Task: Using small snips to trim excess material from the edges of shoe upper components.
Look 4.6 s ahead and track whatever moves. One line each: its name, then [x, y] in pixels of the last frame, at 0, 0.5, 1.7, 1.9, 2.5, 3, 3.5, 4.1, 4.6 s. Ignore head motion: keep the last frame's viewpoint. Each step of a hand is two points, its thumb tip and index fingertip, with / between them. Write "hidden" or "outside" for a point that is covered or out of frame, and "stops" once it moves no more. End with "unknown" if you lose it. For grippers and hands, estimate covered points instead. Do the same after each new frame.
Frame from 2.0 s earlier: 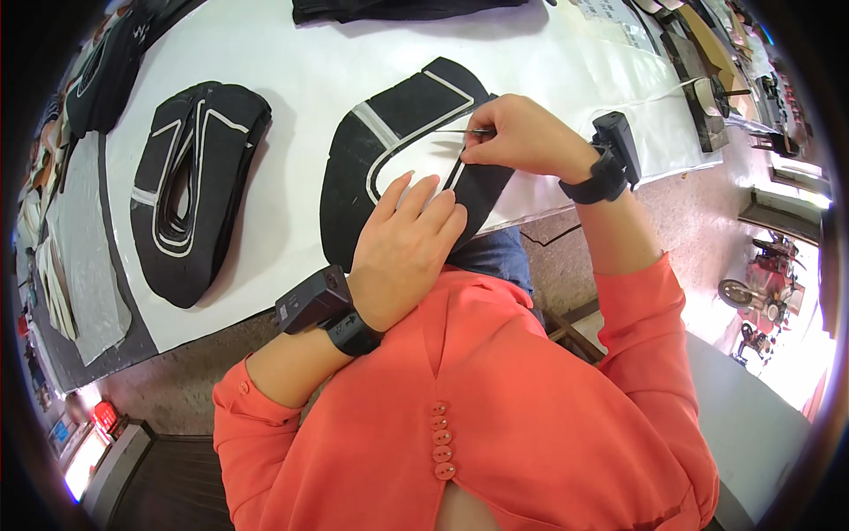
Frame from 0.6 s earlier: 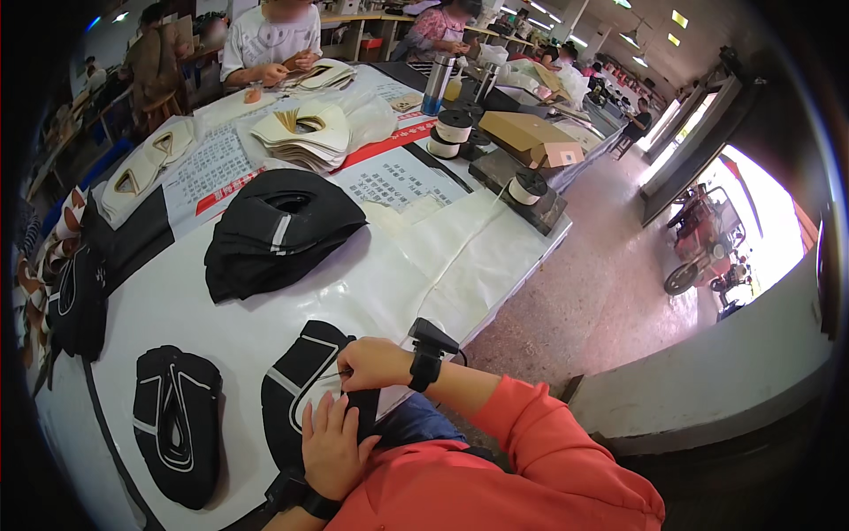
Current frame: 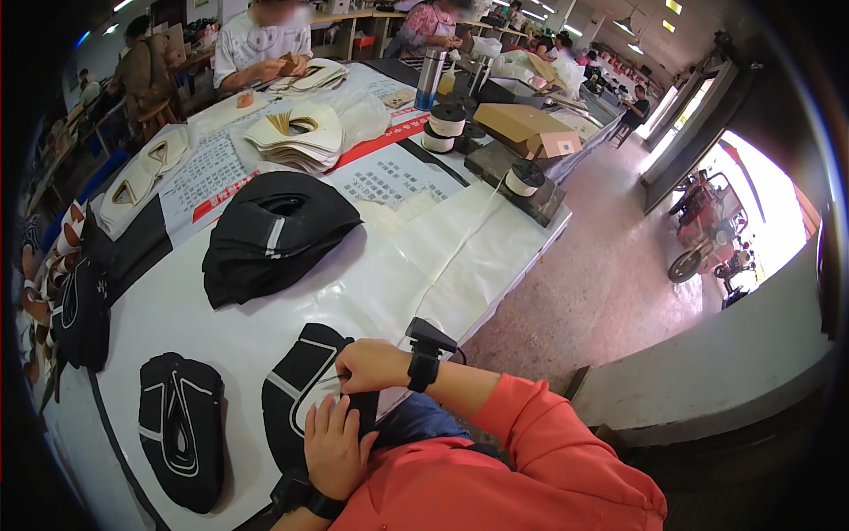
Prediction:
small black thread snips: [340, 376] [342, 376] [359, 358] [355, 357] [362, 346] [363, 329] [376, 340] [398, 378] [409, 372]
thin white tape strip: [431, 283] [431, 283] [358, 380] [354, 381] [361, 369] [360, 354] [436, 276] [422, 319] [415, 334]
left hand: [372, 436]/[355, 414] [372, 433]/[355, 414] [369, 435]/[357, 414] [371, 433]/[359, 414] [372, 416]/[359, 401] [373, 412]/[361, 398] [362, 386]/[358, 373] [357, 385]/[367, 360] [353, 382]/[363, 361]
right hand: [347, 389]/[348, 380] [348, 384]/[349, 374] [364, 375]/[366, 366] [353, 371]/[354, 365] [362, 361]/[366, 353] [358, 344]/[363, 335] [378, 344]/[374, 337] [403, 379]/[385, 366] [397, 379]/[420, 370]

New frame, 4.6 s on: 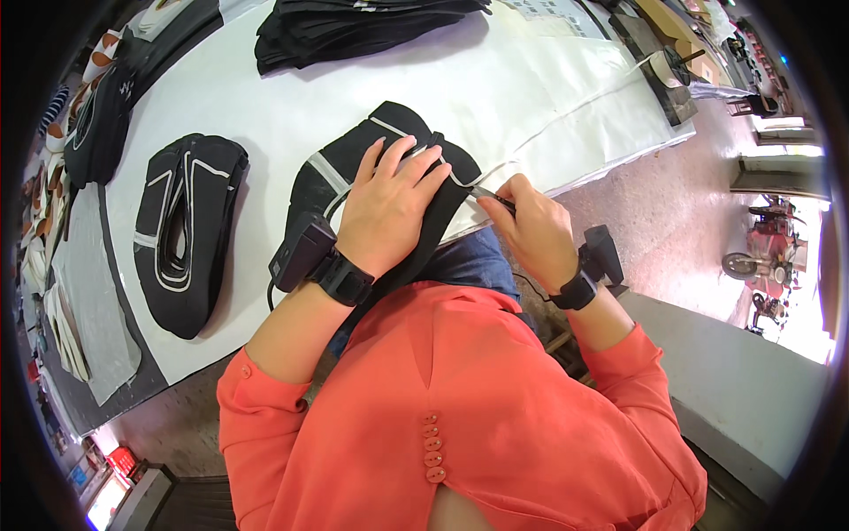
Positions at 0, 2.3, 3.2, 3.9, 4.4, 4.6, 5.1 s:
small black thread snips: [494, 199] [436, 199] [417, 193] stops
black U-shaped shoe upper: [349, 178] [162, 209] stops
black U-shaped shoe upper: [365, 21] [365, 21] [365, 21] outside outside outside outside
thin white tape strip: [511, 159] [526, 126] stops
left hand: [421, 190]/[443, 167] [141, 231]/[121, 207] [398, 11]/outside [405, 12]/[396, 1] outside outside outside
right hand: [478, 202]/[506, 202] [414, 203]/[421, 206] [402, 195]/[414, 192] [406, 206]/[417, 198] stops

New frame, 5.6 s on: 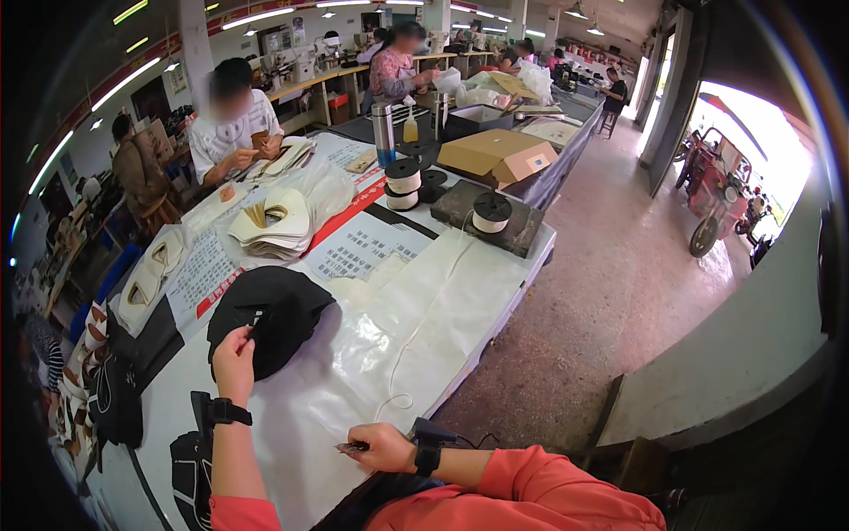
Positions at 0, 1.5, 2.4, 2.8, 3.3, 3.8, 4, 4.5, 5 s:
small black thread snips: [353, 446] [312, 340] [311, 341] [312, 342] [320, 353] [341, 358] [341, 351] [403, 350] [393, 371]
black U-shaped shoe upper: [269, 312] [266, 318] [207, 302] [216, 326] [226, 364] [319, 443] [320, 444] [317, 456] [314, 456]
thin white tape strip: [397, 365] [397, 365] [397, 365] [397, 365] [397, 365] [397, 365] [397, 365] [394, 387] [395, 396]
left hand: [249, 341]/[248, 328] [235, 340]/[231, 328] [190, 332]/[188, 319] [175, 336]/[174, 322] [202, 387]/[201, 375] [344, 502]/[349, 495] [345, 502]/[348, 495] [334, 508]/[335, 499] [316, 507]/[310, 494]
right hand: [346, 453]/[353, 446] [290, 324]/[292, 309] [292, 325]/[291, 313] [293, 326]/[292, 314] [297, 340]/[295, 328] [320, 344]/[308, 353] [324, 354]/[323, 370] [392, 371]/[397, 367] [402, 389]/[396, 381]

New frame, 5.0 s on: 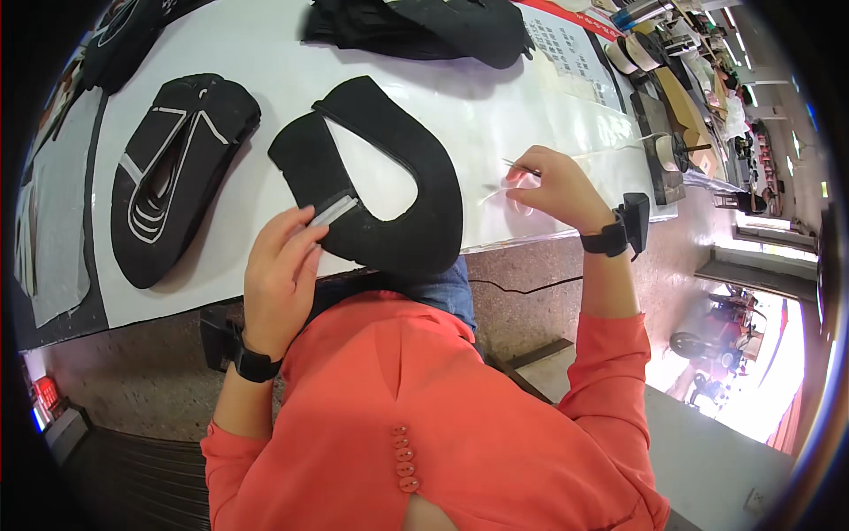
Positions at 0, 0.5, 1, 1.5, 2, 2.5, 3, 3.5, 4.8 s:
small black thread snips: [524, 167] [478, 123] [379, 93] [379, 109] [355, 150] [346, 163] [350, 137] [371, 150] [396, 246]
black U-shaped shoe upper: [374, 183] [382, 190] [391, 207] [383, 208] [383, 208] [380, 211] [380, 209] [387, 202] [407, 184]
thin white tape strip: [501, 190] [453, 137] [342, 130] [355, 145] [351, 196] [344, 203] [347, 191] [359, 164] [381, 197]
left hand: [313, 251]/[321, 228] [347, 265]/[346, 229] [378, 269]/[375, 247] [343, 258]/[339, 228] [329, 254]/[320, 226] [333, 257]/[329, 218] [328, 246]/[332, 214] [333, 221]/[346, 205] [338, 206]/[354, 175]
right hand: [516, 191]/[515, 177] [469, 135]/[469, 128] [351, 138]/[357, 141] [365, 141]/[371, 147] [357, 181]/[367, 177] [349, 192]/[360, 184] [350, 166]/[361, 155] [387, 162]/[384, 140] [392, 260]/[390, 215]

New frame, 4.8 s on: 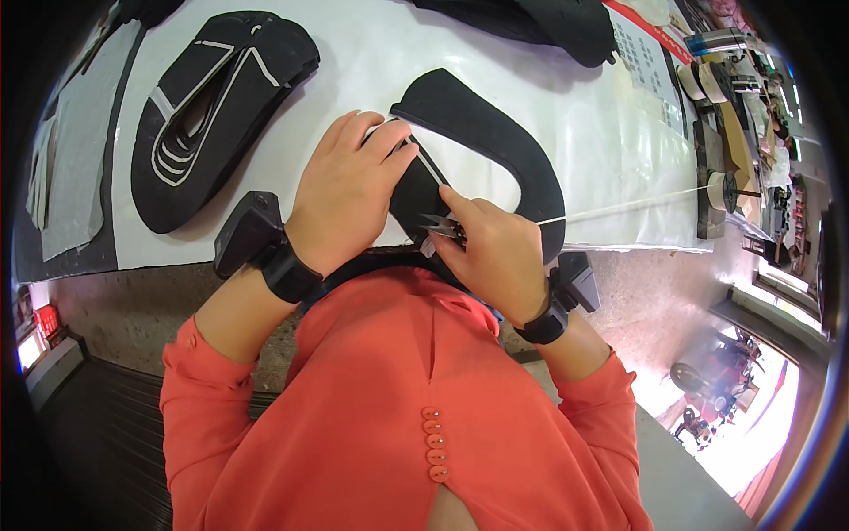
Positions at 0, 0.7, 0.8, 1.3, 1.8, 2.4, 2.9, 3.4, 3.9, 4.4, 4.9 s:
small black thread snips: [444, 227] [490, 209] [501, 201] [518, 187] [514, 186] [524, 186] [521, 185] [529, 175] [529, 165] [524, 176] [517, 179]
thin white tape strip: [435, 173] [456, 188] [467, 192] [476, 191] [476, 194] [493, 199] [498, 198] [504, 197] [506, 196] [499, 204] [496, 206]
left hand: [389, 174]/[413, 145] [422, 232]/[439, 189] [428, 235]/[445, 195] [438, 229]/[450, 197] [436, 230]/[447, 198] [460, 237]/[476, 220] [474, 238]/[491, 224] [486, 235]/[498, 221] [490, 232]/[506, 221] [477, 236]/[488, 226] [467, 241]/[474, 234]
right hand: [437, 241]/[444, 194] [473, 213]/[470, 192] [487, 209]/[488, 197] [498, 196]/[503, 199] [496, 201]/[505, 207] [506, 202]/[508, 206] [511, 204]/[514, 204] [516, 197]/[525, 198] [522, 191]/[531, 189] [512, 201]/[519, 199] [513, 200]/[516, 196]

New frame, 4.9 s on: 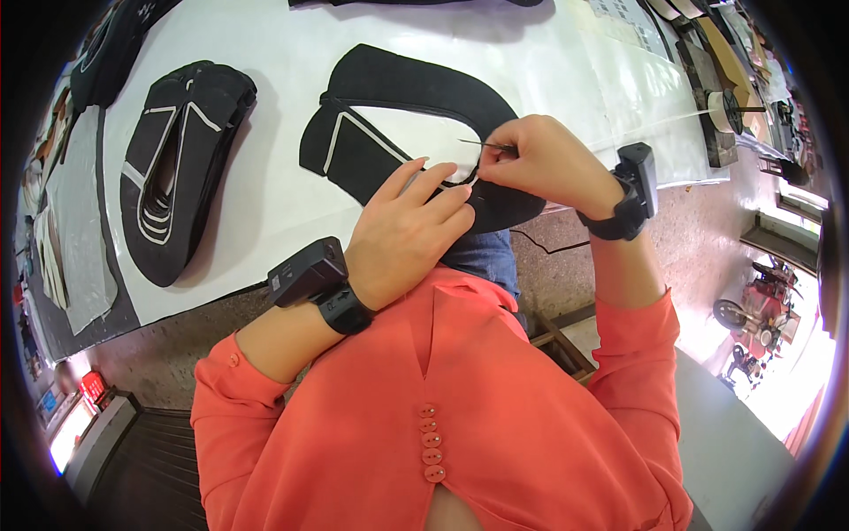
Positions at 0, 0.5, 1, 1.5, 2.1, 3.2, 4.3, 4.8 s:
small black thread snips: [491, 146] [488, 141] [491, 135] [493, 121] [483, 145] [482, 162] [474, 142] [475, 124]
thin white tape strip: [474, 181] [472, 180] [475, 170] [481, 158] [460, 175] [455, 188] [460, 177] [470, 165]
left hand: [450, 224]/[456, 215] [457, 220]/[467, 207] [465, 213]/[472, 203] [473, 205]/[478, 198] [404, 238]/[414, 209] [416, 236]/[433, 219] [450, 222]/[458, 205] [451, 217]/[462, 201]
right hand: [491, 169]/[495, 164] [488, 169]/[497, 167] [490, 162]/[497, 154] [497, 147]/[501, 142] [479, 166]/[487, 160] [475, 185]/[487, 184] [481, 170]/[489, 166] [481, 154]/[490, 145]

